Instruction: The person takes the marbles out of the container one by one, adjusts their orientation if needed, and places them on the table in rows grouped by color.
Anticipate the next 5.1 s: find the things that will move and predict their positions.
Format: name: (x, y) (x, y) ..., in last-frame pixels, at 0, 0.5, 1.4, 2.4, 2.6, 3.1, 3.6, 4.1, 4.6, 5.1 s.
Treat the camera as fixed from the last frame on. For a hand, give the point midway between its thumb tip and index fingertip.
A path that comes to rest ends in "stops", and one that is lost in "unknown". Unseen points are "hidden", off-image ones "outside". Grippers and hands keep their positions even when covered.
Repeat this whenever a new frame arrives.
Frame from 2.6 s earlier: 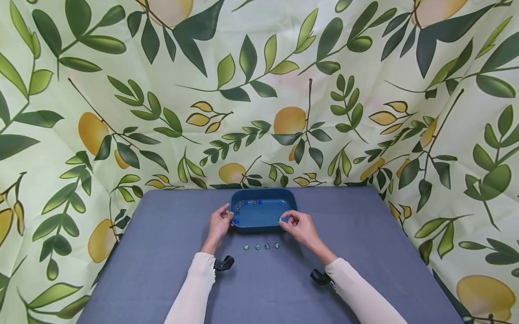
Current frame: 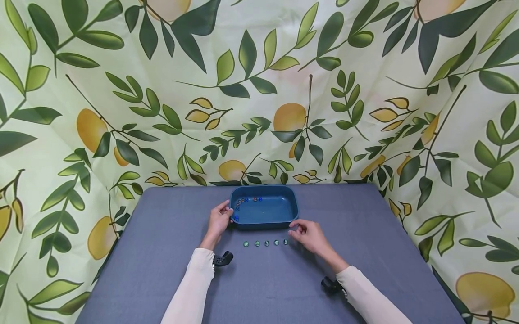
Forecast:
blue glass marble: (237, 218) (237, 218) (237, 218) (237, 218) (237, 218) (237, 218) (237, 218) (238, 213) (243, 206) (250, 208)
right hand: (292, 232) (285, 211) (251, 201) (238, 217) (238, 218) (237, 218) (237, 219) (238, 216) (245, 207) (251, 210)

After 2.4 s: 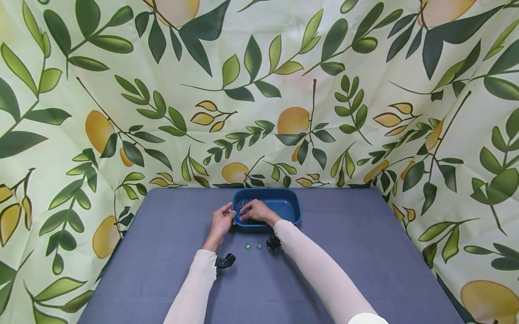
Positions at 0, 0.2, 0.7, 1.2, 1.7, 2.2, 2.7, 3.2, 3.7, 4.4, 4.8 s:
blue glass marble: (240, 221) (240, 221) (240, 220) (239, 220) (241, 215) (246, 208) (253, 210) (256, 227) (253, 245) (249, 256) (248, 257)
right hand: (241, 219) (240, 220) (240, 220) (240, 221) (241, 218) (247, 209) (253, 213) (255, 230) (254, 251) (250, 261) (249, 261)

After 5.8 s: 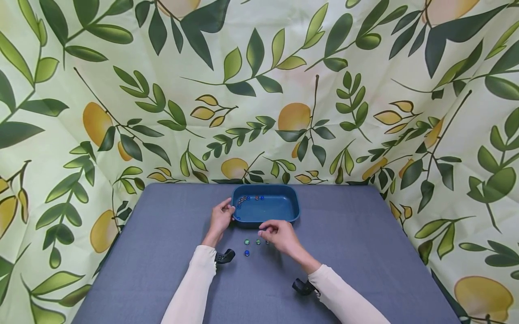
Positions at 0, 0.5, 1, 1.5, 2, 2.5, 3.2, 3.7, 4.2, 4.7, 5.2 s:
light blue glass marble: hidden hidden hidden hidden hidden hidden (240, 208) (242, 204) (249, 199) (257, 198) (265, 211)
right hand: (261, 234) (272, 205) (266, 191) (256, 193) (247, 203) (243, 208) (241, 209) (244, 205) (250, 199) (259, 200) (267, 212)

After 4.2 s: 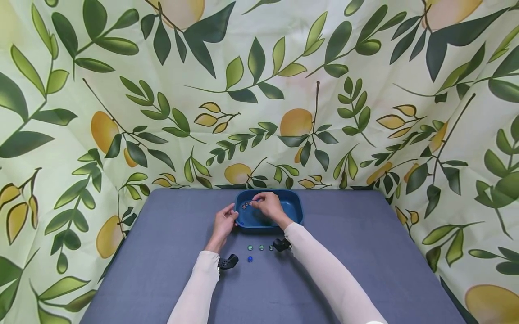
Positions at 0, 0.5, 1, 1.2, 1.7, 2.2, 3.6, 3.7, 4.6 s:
light blue glass marble: (251, 203) (260, 203) (268, 215) (269, 223) (269, 239) (265, 251) (262, 257) stops
right hand: (253, 204) (262, 205) (269, 217) (271, 224) (271, 242) (266, 255) (264, 261) (264, 260) (275, 232)

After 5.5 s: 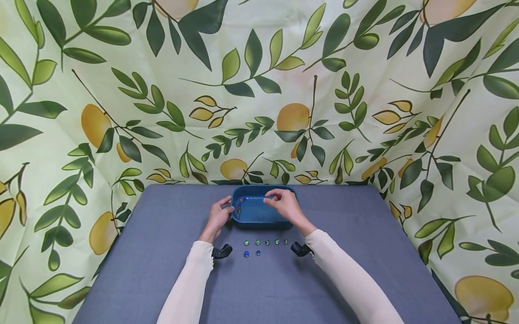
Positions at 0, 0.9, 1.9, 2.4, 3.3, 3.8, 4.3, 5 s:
dark blue glass marble: hidden hidden (248, 202) (251, 199) (262, 205) (270, 222) (270, 243) (269, 252)
right hand: (267, 200) (249, 198) (250, 202) (253, 199) (262, 206) (270, 226) (271, 248) (269, 257)

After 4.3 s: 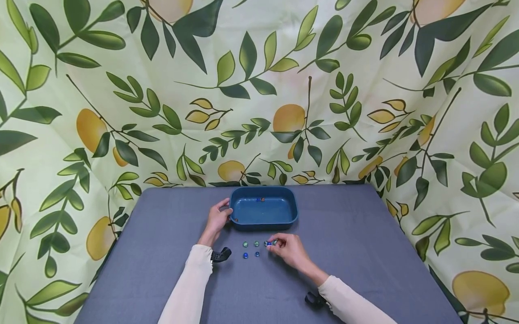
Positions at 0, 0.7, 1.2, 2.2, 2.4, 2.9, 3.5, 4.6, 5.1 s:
right hand: (270, 248) (268, 258) (268, 257) (277, 244) (279, 233) (273, 200) (263, 194) (258, 200) (259, 202)

